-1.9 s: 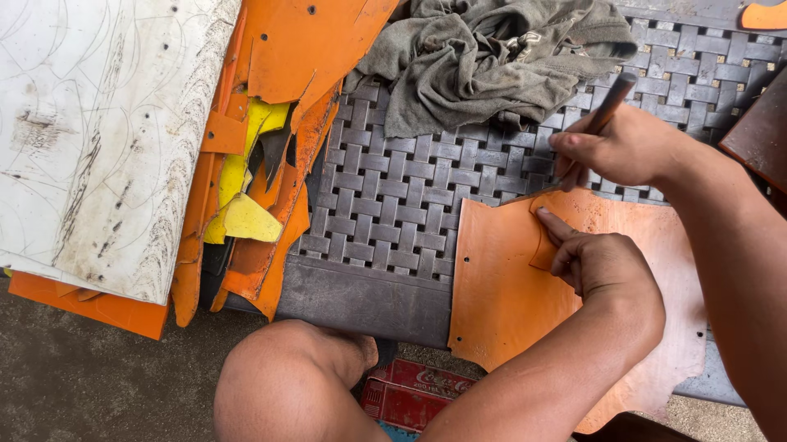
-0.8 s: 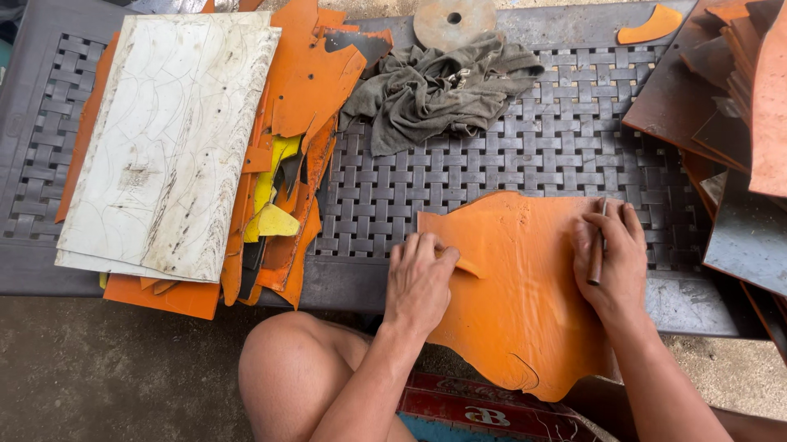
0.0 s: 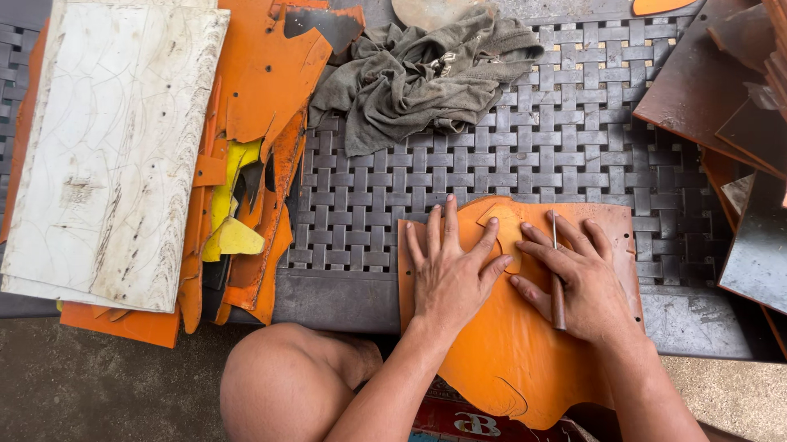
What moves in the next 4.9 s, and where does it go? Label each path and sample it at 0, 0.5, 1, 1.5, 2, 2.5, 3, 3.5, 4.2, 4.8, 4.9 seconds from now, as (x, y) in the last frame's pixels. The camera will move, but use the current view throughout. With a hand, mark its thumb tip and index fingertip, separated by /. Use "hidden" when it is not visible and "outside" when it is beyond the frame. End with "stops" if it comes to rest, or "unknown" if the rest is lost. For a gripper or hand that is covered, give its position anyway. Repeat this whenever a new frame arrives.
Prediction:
left hand: (508, 261)/(494, 226) (511, 261)/(505, 225) (508, 257)/(505, 224) (508, 259)/(503, 225) (482, 257)/(502, 224) (482, 256)/(501, 224) (492, 254)/(502, 221) (506, 259)/(506, 231) (496, 261)/(508, 229) (504, 261)/(509, 229) (504, 261)/(509, 229)

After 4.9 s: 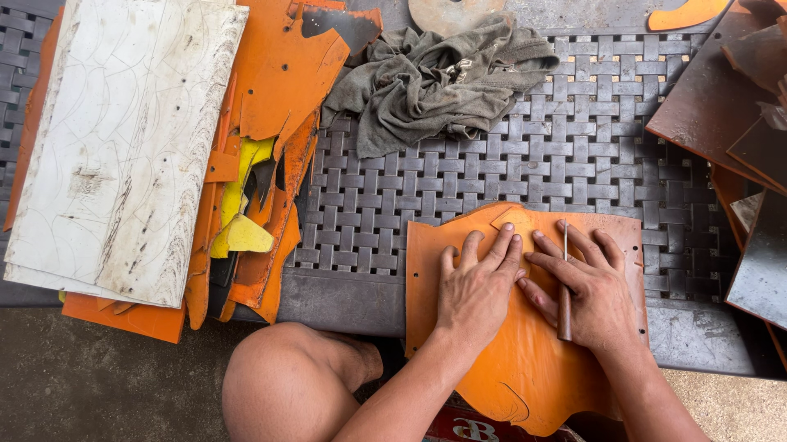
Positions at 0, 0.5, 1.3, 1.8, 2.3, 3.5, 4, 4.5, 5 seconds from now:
wooden-handled awl: (564, 289) (565, 286) (565, 285) (565, 289) (566, 287) (585, 177) (586, 205) (596, 321) (591, 177)
left hand: (512, 273)/(518, 242) (517, 273)/(519, 242) (490, 258)/(514, 238) (506, 260)/(514, 236) (492, 256)/(516, 235) (496, 267)/(511, 234) (498, 266)/(510, 234) (509, 255)/(505, 247) (503, 263)/(509, 238)
right hand: (523, 282)/(529, 253) (524, 281)/(532, 252) (523, 283)/(532, 254) (522, 284)/(530, 255) (522, 284)/(530, 255) (544, 165)/(532, 194) (557, 184)/(539, 203) (569, 281)/(547, 292) (554, 164)/(539, 191)

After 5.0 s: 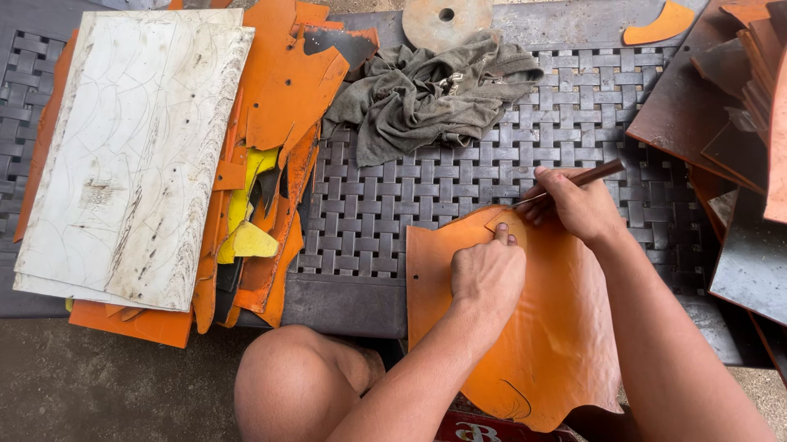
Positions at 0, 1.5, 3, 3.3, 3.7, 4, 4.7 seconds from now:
wooden-handled awl: (578, 180) (533, 346) (510, 219) (510, 215) (512, 213) (501, 219) (544, 187)
small curved orange template: (514, 231) hidden (519, 255) (517, 257) (517, 258) (517, 253) (519, 242)
left hand: (499, 263)/(504, 240) (525, 245)/(527, 249) (540, 270)/(528, 265) (542, 274)/(529, 265) (545, 278)/(531, 265) (549, 278)/(534, 263) (549, 276)/(533, 253)
right hand: (543, 169)/(531, 194) (509, 311)/(513, 302) (485, 240)/(513, 247) (482, 238)/(511, 250) (484, 235)/(508, 246) (480, 241)/(501, 243) (508, 197)/(508, 189)

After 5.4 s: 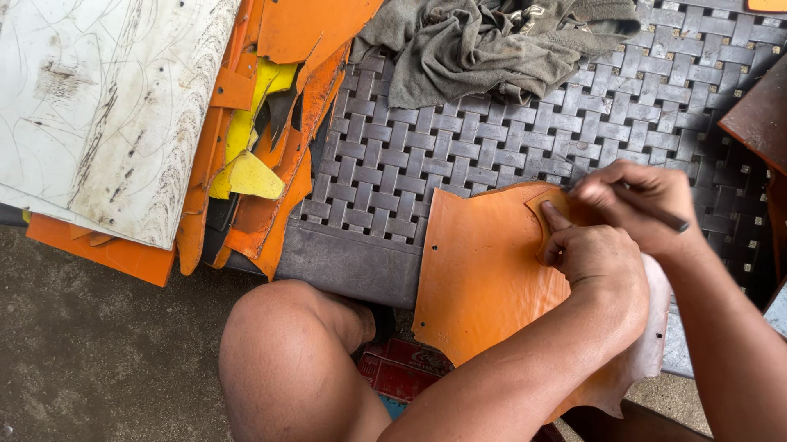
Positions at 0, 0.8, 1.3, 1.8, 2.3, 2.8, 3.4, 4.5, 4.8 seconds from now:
wooden-handled awl: (635, 200) (592, 141) (728, 335) (656, 327) (608, 309) (598, 293) (596, 288) stops
small curved orange template: (550, 217) (550, 223) (509, 245) (485, 253) (531, 241) (573, 231) (572, 226) stops
left hand: (571, 279)/(567, 241) (568, 268)/(566, 250) (538, 302)/(502, 287) (437, 261)/(470, 229) (513, 282)/(513, 234) (554, 262)/(563, 216) (556, 259)/(564, 211) (529, 247)/(563, 211) (531, 245)/(564, 210)
right hand: (577, 188)/(581, 189) (538, 152)/(546, 177) (682, 301)/(689, 291) (628, 303)/(646, 297) (565, 305)/(584, 260) (566, 275)/(583, 240) (566, 271)/(581, 237) stops

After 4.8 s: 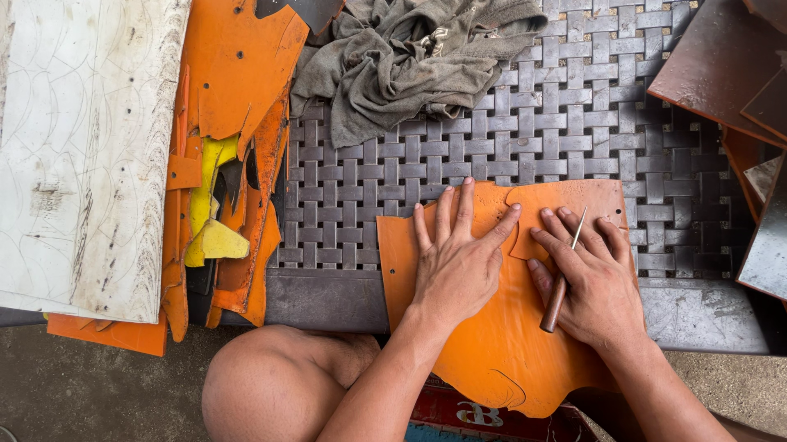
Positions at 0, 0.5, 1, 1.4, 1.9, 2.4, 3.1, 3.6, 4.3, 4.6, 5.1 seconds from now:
wooden-handled awl: (562, 277) (562, 277) (561, 278) (579, 262) (606, 161) (602, 204) (589, 316) (571, 310) (547, 172) (521, 174) (511, 178)
small curved orange template: (528, 219) (527, 217) (526, 220) (525, 208) (521, 200) (522, 203) (544, 247) (538, 237) (530, 222) (518, 219) (524, 225)
left hand: (496, 249)/(518, 210) (495, 249)/(517, 209) (518, 251)/(518, 208) (513, 247)/(520, 208) (511, 252)/(509, 244) (515, 244)/(515, 227) (527, 217)/(527, 222) (533, 222)/(533, 224) (554, 255)/(550, 249) (556, 259)/(552, 251) (563, 257)/(556, 248)
right hand: (532, 264)/(536, 230) (530, 266)/(537, 230) (529, 267)/(537, 230) (548, 242)/(550, 215) (562, 147)/(542, 172) (564, 184)/(549, 202) (558, 275)/(537, 277) (544, 271)/(537, 284) (498, 186)/(516, 212) (481, 196)/(508, 219) (480, 202)/(514, 212)

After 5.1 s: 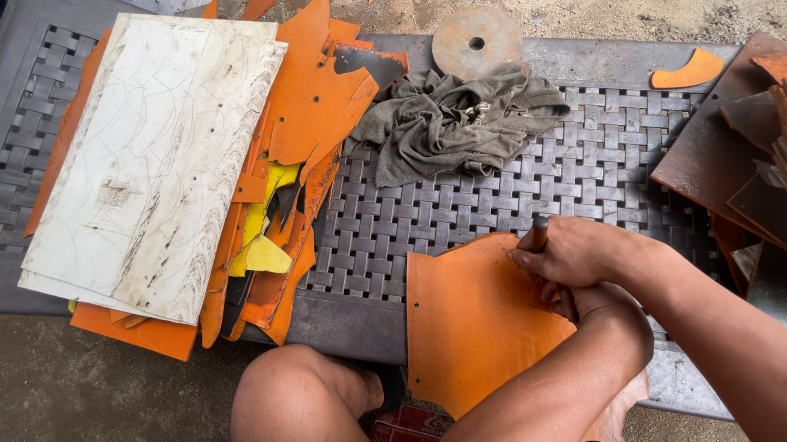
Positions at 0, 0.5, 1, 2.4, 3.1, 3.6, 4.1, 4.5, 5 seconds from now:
wooden-handled awl: (537, 239) (546, 203) (538, 196) (517, 373) (574, 226) (606, 348) (593, 330) stops
large orange sheet with jagged edges: (523, 341) (523, 341) (523, 341) (490, 340) (496, 336) (495, 333) (499, 343) (495, 337) (495, 337)
small curved orange template: (540, 285) (541, 274) (543, 272) (455, 323) (442, 325) (487, 307) (557, 278) stops
left hand: (576, 317)/(568, 308) (578, 316)/(568, 306) (578, 316)/(566, 302) (419, 323)/(426, 306) (406, 326)/(421, 299) (471, 329)/(481, 297) (542, 309)/(552, 274) (542, 310)/(547, 269) (541, 309)/(545, 269)
right hand: (510, 257)/(536, 270) (509, 211)/(529, 237) (508, 207)/(528, 231) (511, 355)/(495, 318) (571, 215)/(568, 181) (573, 328)/(580, 293) (552, 323)/(569, 278) stops

